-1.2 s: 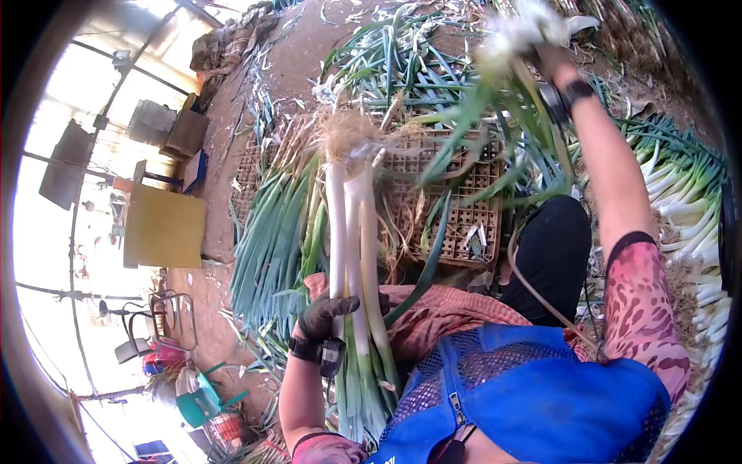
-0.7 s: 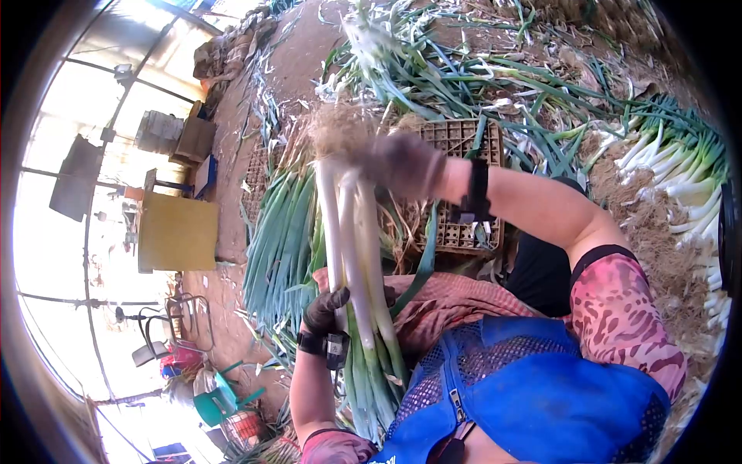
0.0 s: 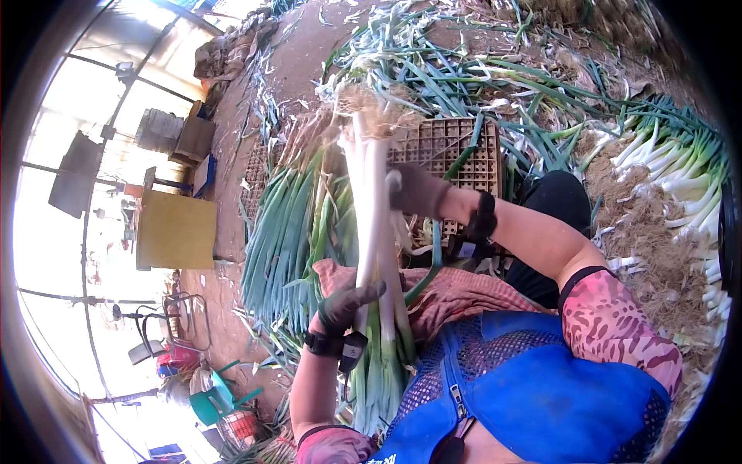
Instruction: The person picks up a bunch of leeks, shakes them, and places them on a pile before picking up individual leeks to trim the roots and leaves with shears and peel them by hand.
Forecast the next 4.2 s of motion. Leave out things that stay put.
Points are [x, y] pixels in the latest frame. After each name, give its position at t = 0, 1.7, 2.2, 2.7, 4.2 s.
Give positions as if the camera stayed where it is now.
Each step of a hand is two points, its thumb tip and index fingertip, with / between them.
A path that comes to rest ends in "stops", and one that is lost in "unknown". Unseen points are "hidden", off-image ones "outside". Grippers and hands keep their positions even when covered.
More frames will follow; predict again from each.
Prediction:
bunch of peeled leeks: [380, 278] [257, 314] [204, 324] [165, 329] [108, 450]
left hand: [381, 287]/[390, 279] [223, 279]/[221, 246] unknown
right hand: [385, 200]/[378, 187] [135, 266]/[131, 231] unknown

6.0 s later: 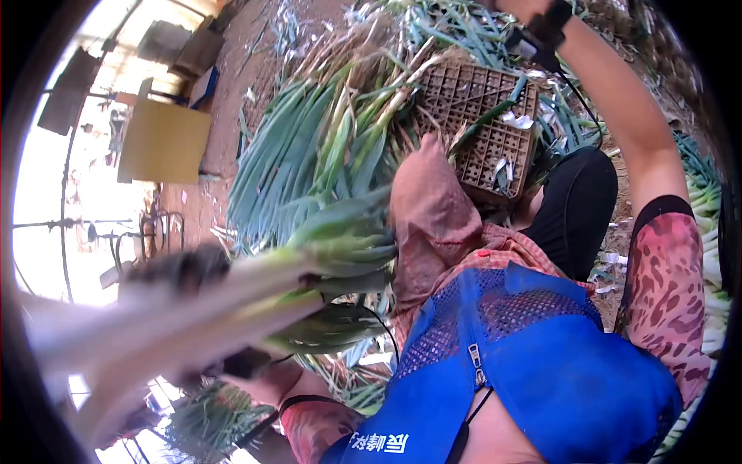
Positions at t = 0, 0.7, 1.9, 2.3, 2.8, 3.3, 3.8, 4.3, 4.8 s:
bunch of peeled leeks: [215, 313] [497, 142] hidden [656, 411] [664, 402] hidden hidden hidden hidden
dark trimming tool with hose: hidden hidden hidden hidden hidden hidden [544, 123] [474, 91] [444, 135]
left hand: [174, 341]/[178, 299] [493, 109]/[493, 93] [660, 224]/[659, 212] [644, 225]/[641, 213] [555, 207]/[549, 201] [505, 231]/[508, 229] [531, 193]/[528, 177] [389, 135]/[371, 130] [379, 135]/[368, 126]
right hand: outside [516, 117]/[503, 97] unknown

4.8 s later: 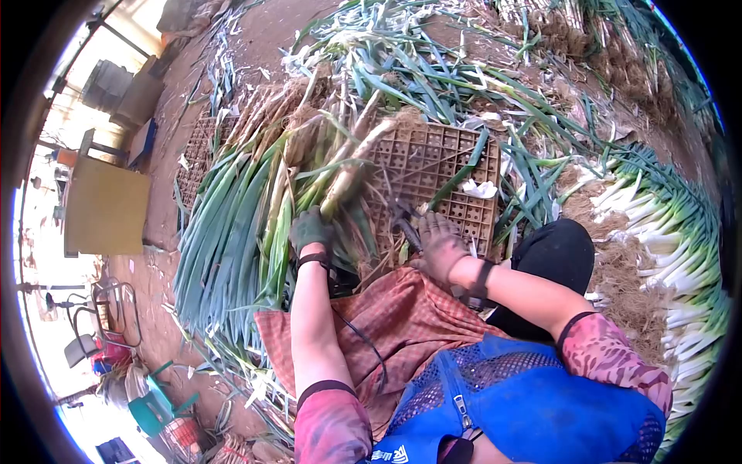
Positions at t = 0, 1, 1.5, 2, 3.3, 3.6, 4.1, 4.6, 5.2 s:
dark trimming tool with hose: [406, 223] [461, 266] [462, 312] [455, 321] [439, 232] [436, 242] [441, 243] [463, 266] [478, 289]
single leek: [330, 203] [390, 250] [401, 252] [399, 251] [411, 290] stops
single leek: hidden hidden hidden hidden [324, 206] [321, 201] [356, 221] [118, 253] [393, 267]
left hand: [330, 224]/[317, 213] [410, 270]/[390, 268] [396, 257]/[393, 261] [393, 251]/[382, 258] [403, 298]/[394, 300] [326, 214]/[316, 207] [349, 230]/[336, 222] [173, 230]/[165, 200] [390, 266]/[378, 248]
right hand: [414, 262]/[421, 217] [465, 304]/[470, 283] [474, 343]/[475, 309] [465, 349]/[466, 309] [446, 263]/[455, 235] [446, 276]/[458, 239] [447, 275]/[460, 251] [469, 302]/[478, 265] [484, 325]/[486, 305]

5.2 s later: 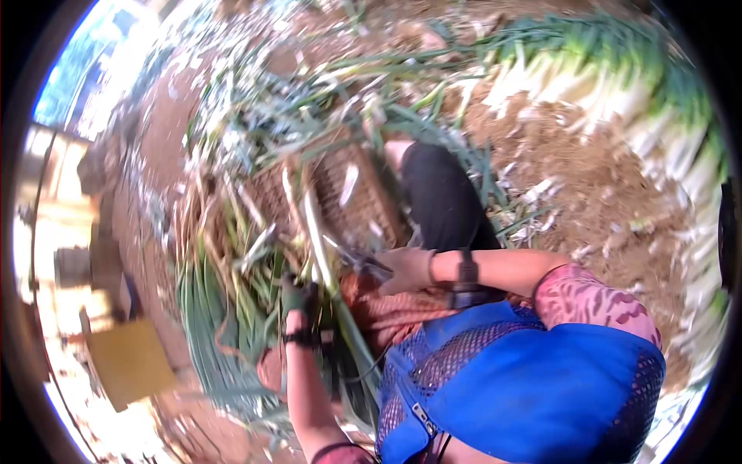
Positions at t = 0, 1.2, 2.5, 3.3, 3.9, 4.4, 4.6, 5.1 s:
dark trimming tool with hose: [363, 263] [334, 250] [338, 257] [322, 252] [334, 238] [339, 244] [342, 244] [353, 289]
single leek: [304, 284] [311, 291] [317, 298] [321, 306] [315, 299] [315, 299] [315, 299] hidden
single leek: hidden hidden hidden [224, 267] [227, 283] [230, 295] [197, 307] [301, 270]
left hand: [310, 283]/[297, 275] [308, 292]/[313, 288] [315, 301]/[323, 302] [321, 311]/[326, 306] [234, 288]/[230, 290] [240, 298]/[232, 300] [210, 311]/[204, 312] [307, 282]/[303, 282]
right hand: [386, 291]/[386, 271] [351, 273]/[355, 254] [356, 282]/[361, 260] [342, 270]/[341, 249] [353, 259]/[348, 228] [355, 266]/[349, 230] [358, 267]/[355, 236] [376, 314]/[373, 290]

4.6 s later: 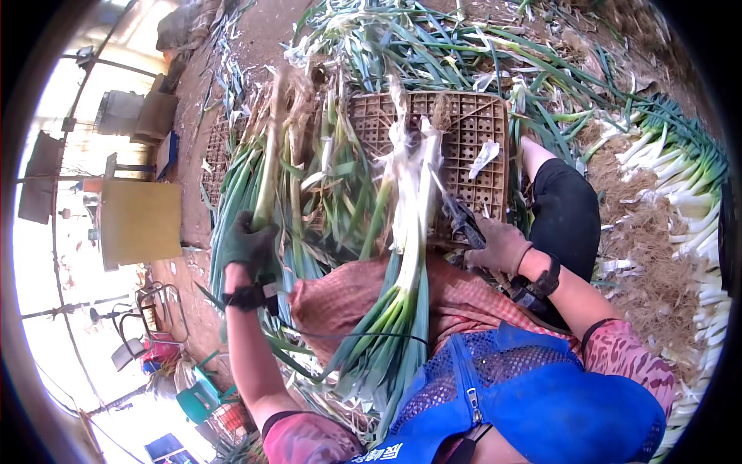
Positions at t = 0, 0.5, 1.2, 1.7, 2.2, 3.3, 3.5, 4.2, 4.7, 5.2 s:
dark trimming tool with hose: [463, 223] [465, 283] [459, 290] [436, 184] [457, 198] [449, 183] [453, 188] [466, 178] [479, 180] [477, 186]
single leek: [262, 215] [405, 226] [397, 230] [390, 230] [403, 237] [403, 223] [403, 223] hidden hidden hidden
thin leek: hidden hidden hidden hidden hidden [336, 142] [289, 143] [219, 462] outside hidden
left hand: [274, 224]/[264, 220] [403, 241]/[395, 236] [388, 223]/[377, 225] [390, 229]/[379, 239] [397, 248]/[396, 253] [348, 151]/[341, 146] [285, 147]/[292, 154] outside outside [236, 354]/[223, 348]
right hand: [469, 255]/[477, 221] [477, 321]/[480, 292] [471, 323]/[474, 292] [440, 216]/[451, 209] [459, 233]/[469, 221] [455, 213]/[462, 191] [459, 221]/[464, 193] [469, 206]/[475, 195] [476, 203]/[487, 189] [473, 214]/[484, 199]

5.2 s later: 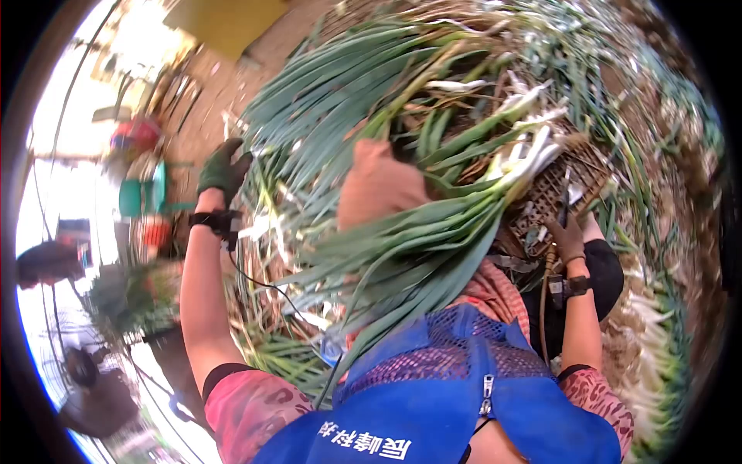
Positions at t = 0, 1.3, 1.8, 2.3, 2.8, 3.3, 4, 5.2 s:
dark trimming tool with hose: [565, 206] [562, 197] [551, 211] [523, 246] [523, 176] [533, 148] [534, 186] [534, 189]
single leek: hidden [404, 33] [477, 80] [483, 157] [478, 167] [473, 172] [524, 192] [521, 164]
left hand: [251, 156]/[240, 142] [394, 58]/[398, 31] [474, 108]/[460, 78] [491, 173]/[485, 163] [484, 179]/[478, 170] [478, 188]/[473, 174] [471, 280]/[471, 254] [420, 129]/[411, 115]
right hand: [549, 220]/[559, 220] [549, 214]/[571, 200] [538, 234]/[543, 234] [512, 280]/[521, 262] [514, 197]/[516, 197] [526, 165]/[528, 178] [534, 217]/[536, 203] [528, 212]/[533, 199]

